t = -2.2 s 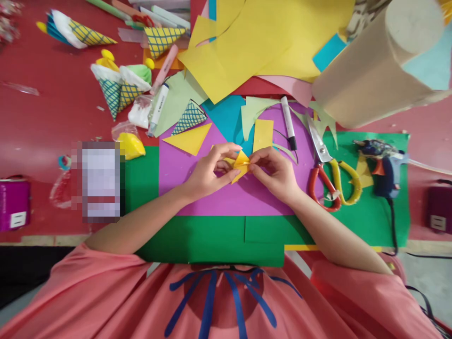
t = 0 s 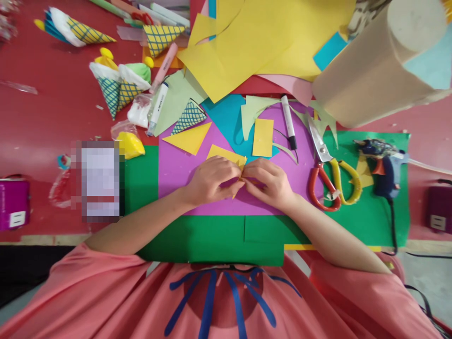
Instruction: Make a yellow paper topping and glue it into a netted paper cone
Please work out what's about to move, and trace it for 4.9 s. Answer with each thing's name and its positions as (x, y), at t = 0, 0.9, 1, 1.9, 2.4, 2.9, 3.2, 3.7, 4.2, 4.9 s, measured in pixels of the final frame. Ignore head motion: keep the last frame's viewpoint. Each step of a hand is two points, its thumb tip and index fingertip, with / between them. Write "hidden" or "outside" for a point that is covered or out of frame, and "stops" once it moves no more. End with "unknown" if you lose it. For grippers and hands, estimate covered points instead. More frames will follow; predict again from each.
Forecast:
yellow paper folded into a four-pointed star: (240, 177) (240, 181) (240, 181) (240, 158) (239, 154) (226, 132) stops
creased yellow paper square: (189, 138) (189, 138) (189, 138) (189, 138) (189, 138) (189, 138) (189, 138) (199, 138) (235, 174) (243, 154)
left hand: (242, 181)/(240, 179) (242, 185)/(240, 182) (241, 184)/(239, 183) (225, 158)/(226, 147) (204, 152)/(209, 139) (196, 143)/(200, 134) (197, 145)/(196, 136) (192, 145)/(193, 145) (223, 166)/(219, 168) (226, 150)/(216, 157)
right hand: (242, 181)/(241, 180) (239, 185)/(235, 183) (239, 185)/(235, 183) (256, 156)/(251, 158) (247, 169)/(246, 170) (244, 173)/(237, 169) (244, 171)/(239, 168) (245, 171)/(239, 169) (255, 168)/(246, 156) (258, 152)/(263, 138)

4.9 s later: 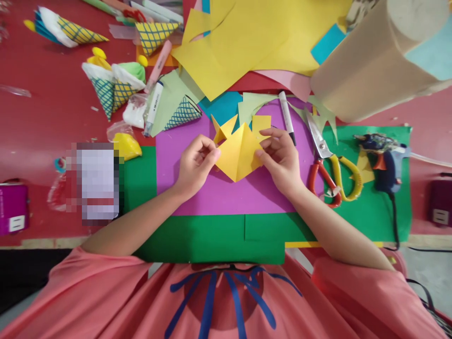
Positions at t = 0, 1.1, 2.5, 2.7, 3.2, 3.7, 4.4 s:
creased yellow paper square: (239, 153) (230, 158) (235, 159) (234, 159) (234, 170) (231, 156) (232, 157)
left hand: (223, 149)/(213, 156) (225, 154)/(235, 139) (238, 177)/(239, 153) (236, 168)/(239, 152) (233, 167)/(233, 154) (238, 159)/(238, 154) (233, 154)/(233, 157)
right hand: (256, 150)/(261, 135) (256, 165)/(236, 167) (246, 162)/(250, 167) (244, 164)/(249, 160) (241, 167)/(248, 164) (243, 162)/(253, 166) (238, 168)/(246, 169)

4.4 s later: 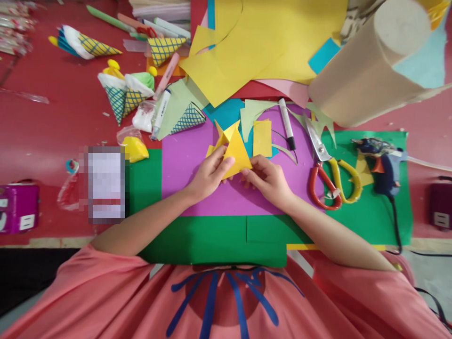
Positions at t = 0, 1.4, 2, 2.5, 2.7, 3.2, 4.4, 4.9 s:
creased yellow paper square: (237, 157) (236, 157) (238, 157) (240, 157) (239, 159) (238, 162) (236, 167) (236, 167)
left hand: (236, 157)/(235, 160) (236, 157)/(234, 160) (236, 159)/(231, 165) (240, 160)/(227, 168) (236, 156)/(227, 163) (234, 155)/(223, 161) (230, 153)/(217, 163) (228, 151)/(219, 159)
right hand: (241, 170)/(248, 171) (243, 169)/(247, 173) (252, 159)/(252, 167) (254, 156)/(255, 165) (254, 156)/(254, 165) (251, 159)/(252, 167) (249, 163)/(252, 173) (249, 164)/(252, 173)

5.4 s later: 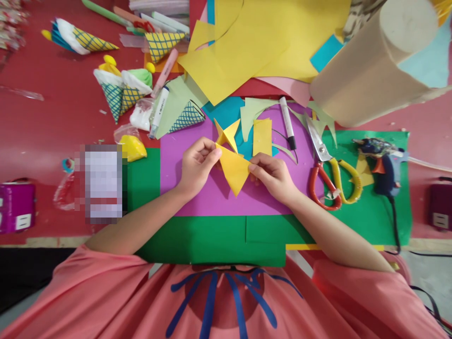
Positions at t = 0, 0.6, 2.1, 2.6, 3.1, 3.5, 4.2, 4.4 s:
creased yellow paper square: (234, 169) (233, 172) (244, 157) (246, 150) (248, 145) stops
left hand: (222, 148)/(216, 155) (213, 155)/(212, 157) (242, 168)/(225, 183) (243, 167)/(234, 183) (244, 167)/(234, 179) (248, 173)/(236, 179) (242, 173)/(229, 183) (242, 172)/(236, 173)
right hand: (248, 165)/(252, 175) (246, 168)/(250, 176) (258, 157)/(264, 167) (259, 154)/(265, 164) (262, 149)/(268, 159) (264, 146)/(270, 156) (267, 147)/(267, 156) (262, 148)/(264, 158)

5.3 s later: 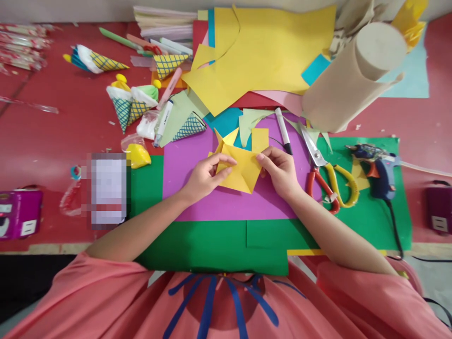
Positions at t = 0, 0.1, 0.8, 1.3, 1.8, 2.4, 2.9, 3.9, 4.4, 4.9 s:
creased yellow paper square: (240, 169) (239, 166) (236, 165) (237, 171) (237, 178) (237, 178) (236, 178) (236, 178) (240, 193) (241, 180)
left hand: (233, 168)/(234, 164) (232, 168)/(233, 160) (214, 166)/(229, 154) (231, 184)/(229, 173) (230, 180)/(223, 178) (232, 178)/(231, 168) (231, 176)/(230, 167) (230, 174)/(234, 168) (232, 188)/(241, 182) (234, 185)/(232, 155)
right hand: (256, 154)/(261, 164) (255, 156)/(259, 155) (249, 176)/(244, 173) (243, 178)/(254, 182) (241, 177)/(247, 164) (242, 175)/(245, 169) (246, 172)/(246, 169) (247, 171)/(245, 170) (242, 185)/(240, 188) (247, 176)/(251, 183)

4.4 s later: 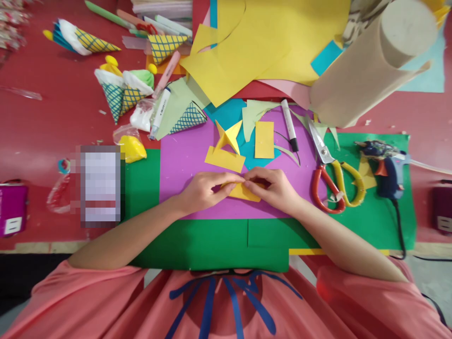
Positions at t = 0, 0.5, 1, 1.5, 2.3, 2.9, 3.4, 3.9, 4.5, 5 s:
creased yellow paper square: (243, 191) (244, 177) (242, 176) (239, 178) (236, 181) (242, 175) (245, 170) (249, 165) (249, 165) (244, 177)
left hand: (234, 186)/(244, 179) (237, 183)/(234, 150) (235, 178)/(232, 149) (232, 175)/(231, 150) (230, 170)/(227, 158) (238, 177)/(221, 185) (237, 177)/(225, 188) (237, 179)/(227, 189) (236, 181)/(230, 179) (230, 183)/(235, 157)
right hand: (245, 182)/(243, 185) (251, 173)/(255, 181) (250, 172)/(254, 181) (247, 176)/(251, 183) (245, 180)/(251, 188) (248, 176)/(254, 184) (251, 170)/(260, 180) (254, 167)/(262, 176) (249, 173)/(256, 182) (246, 180)/(259, 191)

